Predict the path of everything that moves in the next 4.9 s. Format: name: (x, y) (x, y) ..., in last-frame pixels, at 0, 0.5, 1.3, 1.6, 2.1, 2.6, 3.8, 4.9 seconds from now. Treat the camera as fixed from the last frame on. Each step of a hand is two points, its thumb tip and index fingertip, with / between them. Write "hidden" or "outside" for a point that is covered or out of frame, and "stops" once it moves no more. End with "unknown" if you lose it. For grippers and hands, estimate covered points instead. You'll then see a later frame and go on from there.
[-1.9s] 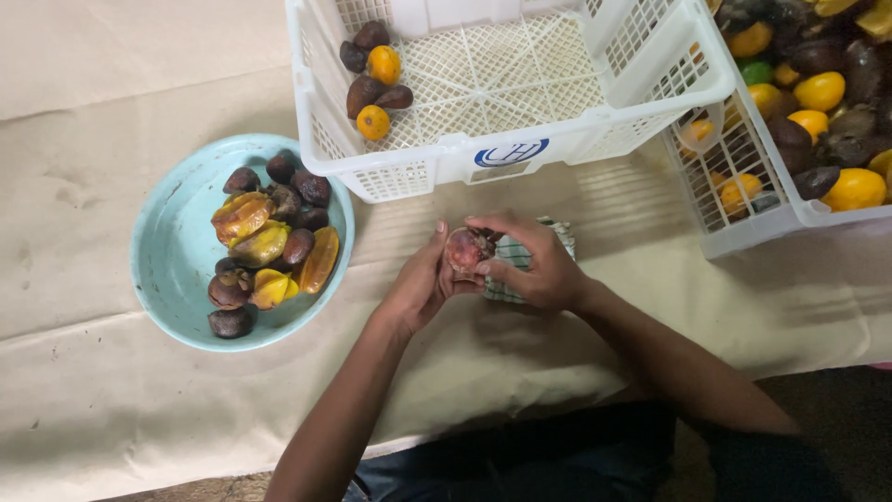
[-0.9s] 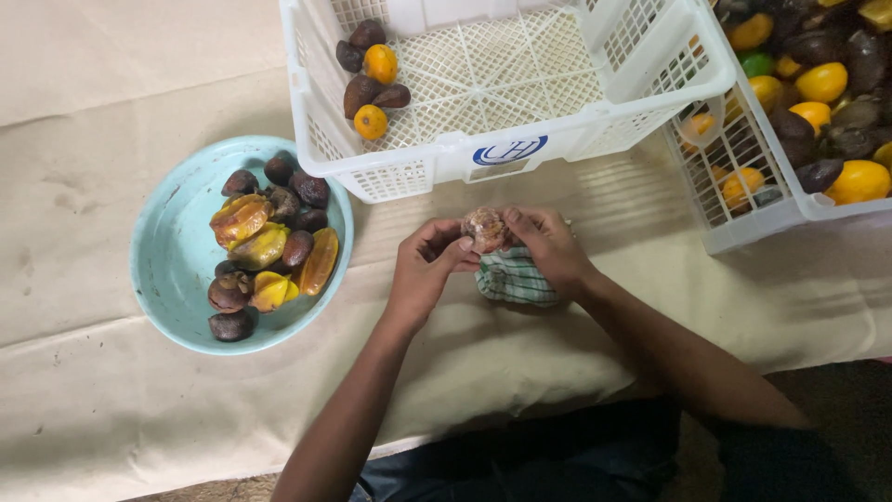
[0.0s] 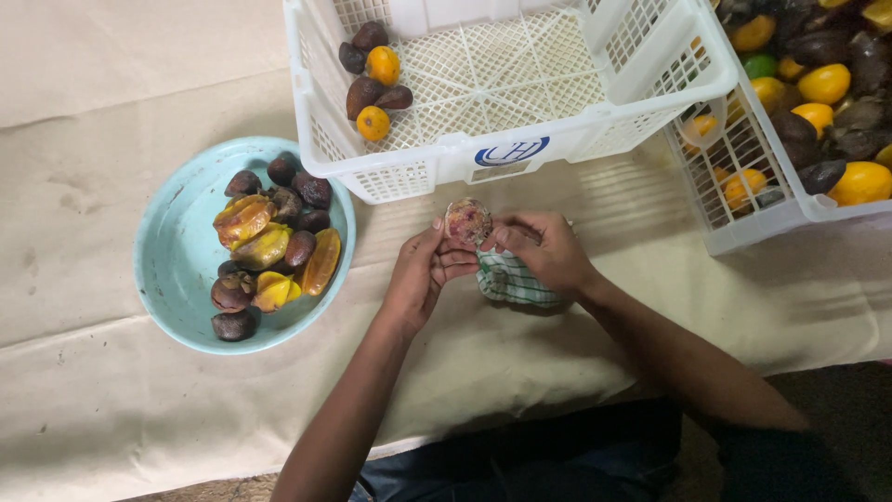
reddish mangosteen: (468, 222) (469, 222) (477, 231) (475, 234) (466, 225) (241, 252) (199, 296) (199, 296)
left hand: (441, 222)/(464, 237) (444, 221)/(466, 239) (455, 226)/(468, 234) (455, 226)/(470, 246) (429, 211)/(460, 237) (467, 226)/(460, 229) (472, 245)/(470, 244) (486, 240)/(471, 238)
right hand: (499, 230)/(489, 231) (498, 227)/(492, 230) (506, 218)/(505, 245) (509, 218)/(508, 255) (501, 212)/(500, 244) (272, 238)/(296, 261) (421, 247)/(418, 235) (605, 182)/(605, 162)

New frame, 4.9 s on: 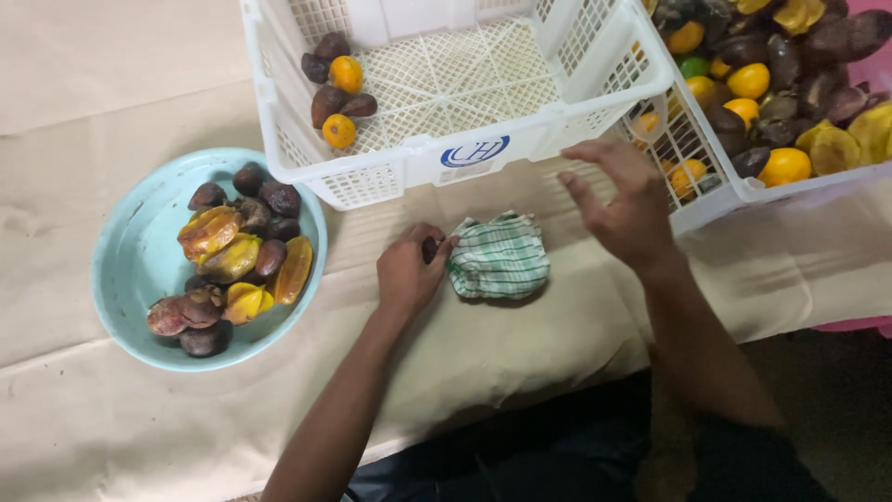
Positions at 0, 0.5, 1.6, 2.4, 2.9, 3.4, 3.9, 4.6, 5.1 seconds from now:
green and white checked cloth: (498, 258) (498, 258) (498, 258) (498, 258) (498, 258) (498, 246) (482, 226) (483, 222) (490, 238)
greenish-yellow orange: (698, 92) (698, 92) (458, 205) (444, 222) (438, 221) (410, 207) (418, 212) (435, 223) (456, 231)
left hand: (455, 240)/(440, 239) (453, 236)/(441, 239) (415, 224)/(427, 202) (441, 246)/(414, 190) (450, 246)/(425, 202) (420, 227)/(392, 193) (431, 232)/(398, 195) (443, 242)/(419, 203) (457, 251)/(443, 213)
right hand: (561, 177)/(560, 159) (718, 102)/(694, 62) (479, 200)/(469, 176) (458, 240)/(454, 195) (456, 247)/(457, 181) (443, 289)/(437, 252) (464, 255)/(455, 249) (457, 247)/(448, 245) (481, 212)/(466, 203)

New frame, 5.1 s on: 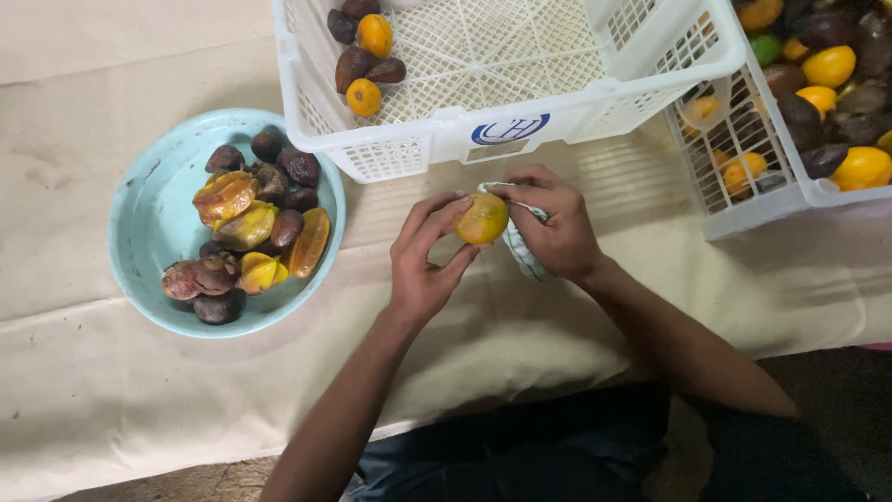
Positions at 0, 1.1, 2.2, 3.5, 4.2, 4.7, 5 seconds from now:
left hand: (481, 239)/(468, 198) (468, 232)/(463, 201) (471, 235)/(471, 217) (483, 252)/(465, 207) (486, 256)/(462, 214) (478, 245)/(463, 194) (482, 249)/(471, 206)
right hand: (508, 198)/(493, 187) (504, 231)/(489, 226) (519, 200)/(505, 194) (510, 208)/(495, 202) (507, 217)/(492, 209) (499, 239)/(481, 233) (510, 208)/(493, 200)

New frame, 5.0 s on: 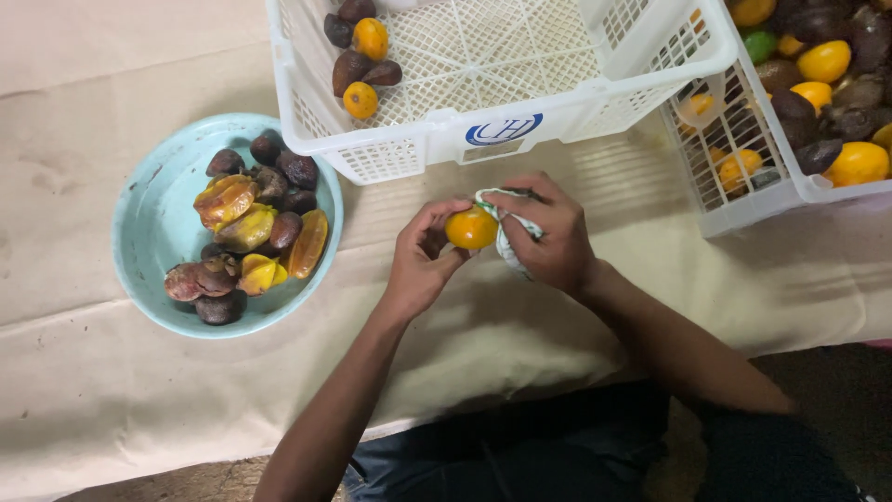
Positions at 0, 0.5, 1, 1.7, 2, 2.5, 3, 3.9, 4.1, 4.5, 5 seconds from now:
left hand: (479, 247)/(468, 204) (472, 243)/(451, 196) (481, 249)/(460, 191) (478, 255)/(458, 203) (481, 253)/(459, 202) (476, 250)/(455, 199) (477, 250)/(458, 211) (468, 242)/(456, 212) (470, 242)/(448, 207) (479, 251)/(462, 198) (466, 245)/(446, 196)
right hand: (505, 206)/(488, 198) (488, 241)/(472, 236) (503, 203)/(490, 193) (509, 205)/(493, 192) (489, 239)/(477, 236) (486, 247)/(472, 246) (502, 219)/(488, 213) (502, 216)/(486, 209) (509, 203)/(494, 196) (497, 232)/(484, 223) (509, 227)/(495, 213)

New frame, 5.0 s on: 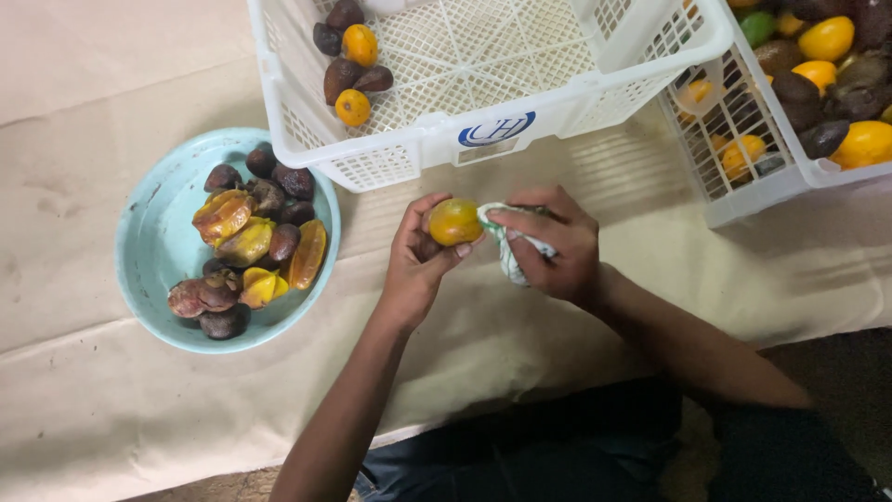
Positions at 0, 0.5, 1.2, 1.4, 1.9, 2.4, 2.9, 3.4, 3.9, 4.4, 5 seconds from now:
green and white checked cloth: (513, 241) (512, 236) (514, 262) stops
greenish-yellow orange: (454, 222) (470, 233) (444, 215) (453, 227) (466, 212) (451, 113) (356, 114) (372, 165) stops
left hand: (465, 248)/(443, 199) (480, 262)/(458, 212) (428, 205)/(446, 217) (422, 213)/(449, 263) (471, 232)/(445, 194) (453, 227)/(444, 199) (496, 264)/(490, 237) (500, 259)/(492, 235) (485, 259)/(474, 232) (472, 266)/(466, 245) (496, 257)/(482, 234)
right hand: (507, 229)/(492, 216) (500, 213)/(481, 202) (467, 236)/(457, 186) (458, 246)/(449, 198) (489, 201)/(466, 204) (463, 144)/(465, 78) (383, 128)/(347, 96) (327, 63)/(303, 71) (459, 256)/(463, 230) (460, 270)/(468, 240) (748, 46)/(747, 45)

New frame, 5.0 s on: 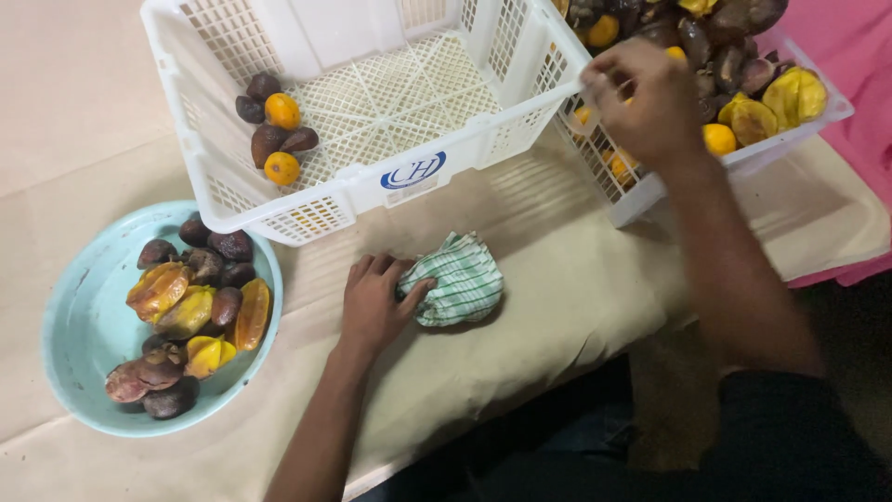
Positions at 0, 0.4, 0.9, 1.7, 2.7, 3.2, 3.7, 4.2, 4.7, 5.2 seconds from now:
green and white checked cloth: (453, 280) (453, 280) (453, 280) (453, 280) (430, 286) (417, 263) (422, 256) (428, 253) (425, 258) (440, 269)
bright orange citrus fruit: (675, 57) (662, 63) (596, 114) (444, 232) (353, 246) (377, 252) (384, 258) (387, 258) (388, 256) (396, 260)
left hand: (431, 282)/(415, 263) (432, 281)/(416, 265) (431, 278)/(415, 259) (414, 274)/(397, 238) (374, 253)/(339, 221) (395, 269)/(365, 228) (401, 273)/(373, 233) (406, 274)/(378, 235) (401, 272)/(377, 234) (403, 272)/(387, 241)
right hand: (590, 76)/(590, 75) (655, 68)/(686, 49) (653, 67)/(673, 50) (464, 248)/(440, 198) (403, 301)/(392, 286) (403, 282)/(393, 281) (407, 268)/(397, 263) (408, 263)/(400, 257) (403, 274)/(395, 273) (415, 236)/(406, 231)

